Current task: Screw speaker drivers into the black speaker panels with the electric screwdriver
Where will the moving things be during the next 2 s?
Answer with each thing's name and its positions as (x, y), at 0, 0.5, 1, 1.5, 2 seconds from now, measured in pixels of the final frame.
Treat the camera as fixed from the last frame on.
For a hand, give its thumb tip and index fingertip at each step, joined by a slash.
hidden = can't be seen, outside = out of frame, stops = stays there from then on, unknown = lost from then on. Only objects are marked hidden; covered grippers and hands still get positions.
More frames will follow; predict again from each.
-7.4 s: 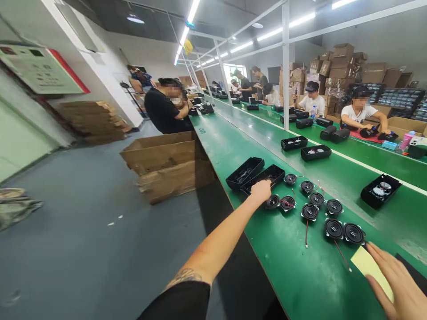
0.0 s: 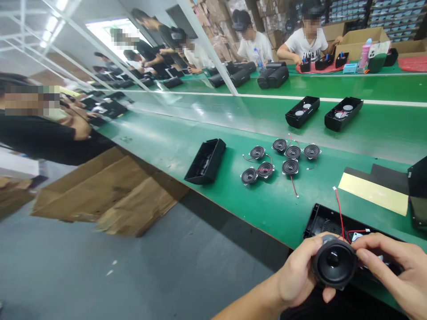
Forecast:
round speaker driver with red wire: (334, 262) (338, 262) (337, 271) (339, 278) (337, 275)
left hand: (322, 235)/(350, 255) (325, 265)/(345, 247) (352, 305)/(342, 257) (351, 304)/(349, 265) (346, 308)/(346, 267)

